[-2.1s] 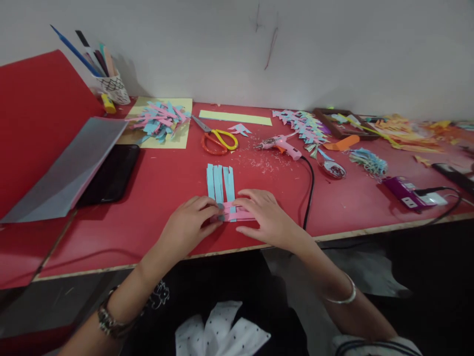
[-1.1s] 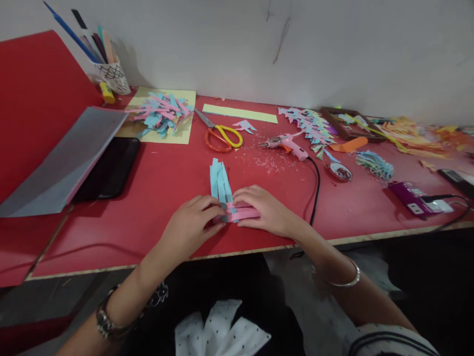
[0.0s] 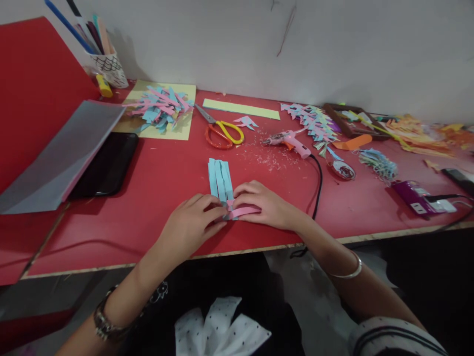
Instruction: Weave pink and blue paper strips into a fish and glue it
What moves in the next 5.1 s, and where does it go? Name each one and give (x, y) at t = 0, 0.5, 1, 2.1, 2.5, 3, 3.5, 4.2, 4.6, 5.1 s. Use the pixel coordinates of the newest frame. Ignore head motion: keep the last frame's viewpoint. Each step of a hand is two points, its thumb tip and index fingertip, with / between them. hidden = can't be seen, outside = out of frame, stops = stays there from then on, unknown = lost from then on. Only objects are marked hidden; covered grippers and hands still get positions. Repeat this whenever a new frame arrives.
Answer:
left hand: (224, 218)/(225, 216) (220, 222)/(225, 218) (219, 233)/(229, 224) (217, 229)/(229, 222) (217, 229)/(230, 224) (215, 232)/(228, 224) (163, 245)/(188, 222) (229, 219)/(234, 187) (223, 218)/(231, 185) (222, 226)/(237, 199)
right hand: (236, 219)/(231, 212) (233, 217)/(241, 218) (236, 222)/(234, 215) (235, 222)/(234, 217) (234, 222)/(233, 216) (234, 223)/(233, 216) (257, 180)/(251, 187) (266, 212)/(263, 202) (279, 216)/(268, 217) (274, 214)/(262, 210)

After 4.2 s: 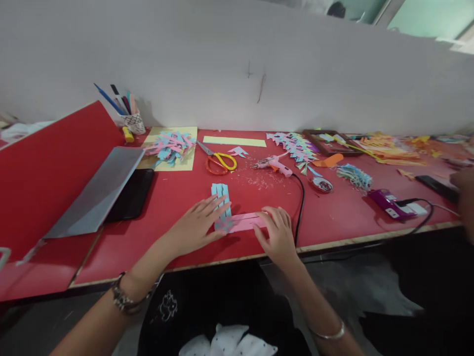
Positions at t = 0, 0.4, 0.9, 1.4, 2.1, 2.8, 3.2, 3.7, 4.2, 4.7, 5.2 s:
left hand: (227, 231)/(230, 205) (223, 231)/(228, 204) (222, 238)/(233, 214) (222, 270)/(232, 230) (224, 274)/(233, 231) (225, 272)/(232, 230) (225, 272)/(232, 231) (225, 271)/(232, 231) stops
right hand: (256, 223)/(253, 215) (267, 226)/(259, 228) (263, 225)/(254, 222) (252, 218)/(261, 203) (249, 222)/(256, 214) (250, 219)/(247, 207) (243, 215)/(241, 209) (245, 217)/(243, 220) (243, 202)/(243, 223) (240, 217)/(244, 223) (238, 219)/(245, 226)

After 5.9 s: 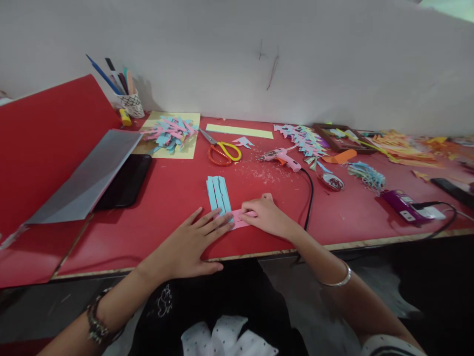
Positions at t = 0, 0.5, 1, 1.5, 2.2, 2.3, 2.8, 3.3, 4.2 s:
left hand: (223, 267)/(234, 225) (205, 265)/(219, 219) (204, 273)/(219, 230) (220, 229)/(221, 218) (217, 233)/(226, 225) (219, 241)/(228, 228) (229, 228)/(223, 225) (223, 230)/(228, 227) (220, 226)/(224, 227)
right hand: (239, 214)/(246, 220) (238, 217)/(247, 221) (246, 208)/(249, 204) (236, 228)/(234, 219) (235, 225)/(234, 222) (235, 224)/(234, 223) (239, 217)/(238, 225) (240, 221)/(238, 223) (241, 223)/(241, 218)

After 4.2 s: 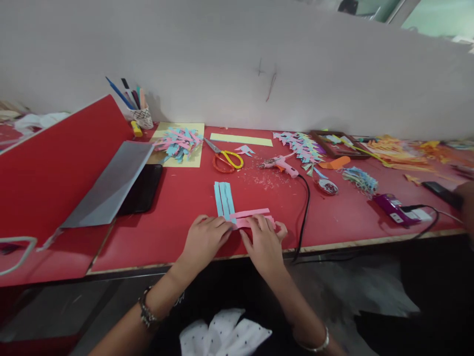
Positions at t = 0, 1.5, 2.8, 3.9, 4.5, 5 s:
left hand: (226, 229)/(229, 230) (223, 228)/(231, 227) (219, 227)/(230, 230) (225, 225)/(223, 210) (226, 222)/(226, 203) (234, 226)/(234, 207)
right hand: (244, 226)/(244, 221) (242, 220)/(236, 222) (248, 220)/(243, 221) (233, 228)/(230, 210) (233, 229)/(229, 214) (251, 217)/(245, 203)

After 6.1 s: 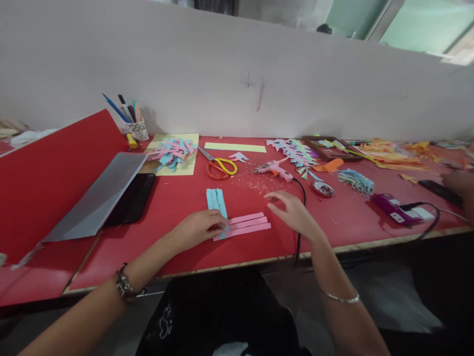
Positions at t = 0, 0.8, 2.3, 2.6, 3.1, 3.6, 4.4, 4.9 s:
pink hot glue gun: (274, 168) (274, 168) (274, 168) (274, 161) (271, 152) (261, 152) (270, 208) (258, 217)
left hand: (219, 229)/(225, 231) (217, 232)/(223, 236) (221, 223)/(215, 235) (220, 222)/(216, 234) (220, 224)/(219, 234) (218, 228)/(221, 235) (213, 224)/(218, 232) (213, 224)/(216, 232)
right hand: (268, 204)/(262, 201) (253, 229)/(253, 231) (282, 174)/(278, 170) (283, 170)/(279, 164) (281, 163)/(278, 154) (268, 165)/(264, 154) (267, 222)/(276, 208) (260, 227)/(264, 215)

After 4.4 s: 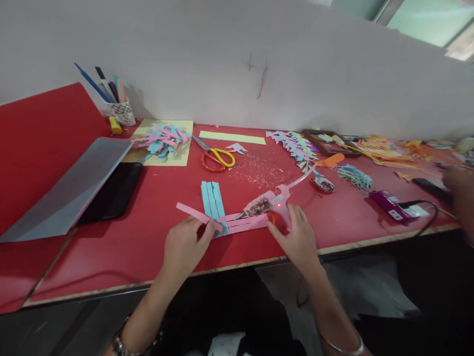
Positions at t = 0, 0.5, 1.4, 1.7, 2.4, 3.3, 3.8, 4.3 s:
pink hot glue gun: (271, 204) (258, 213) (259, 213) (264, 213) (276, 212) (296, 208) (268, 211) (275, 211)
right hand: (269, 219)/(279, 203) (261, 224)/(265, 211) (270, 222)/(270, 212) (275, 222)/(275, 211) (290, 220)/(287, 211) (299, 221)/(304, 207) (274, 223)/(277, 210) (286, 220)/(285, 210)

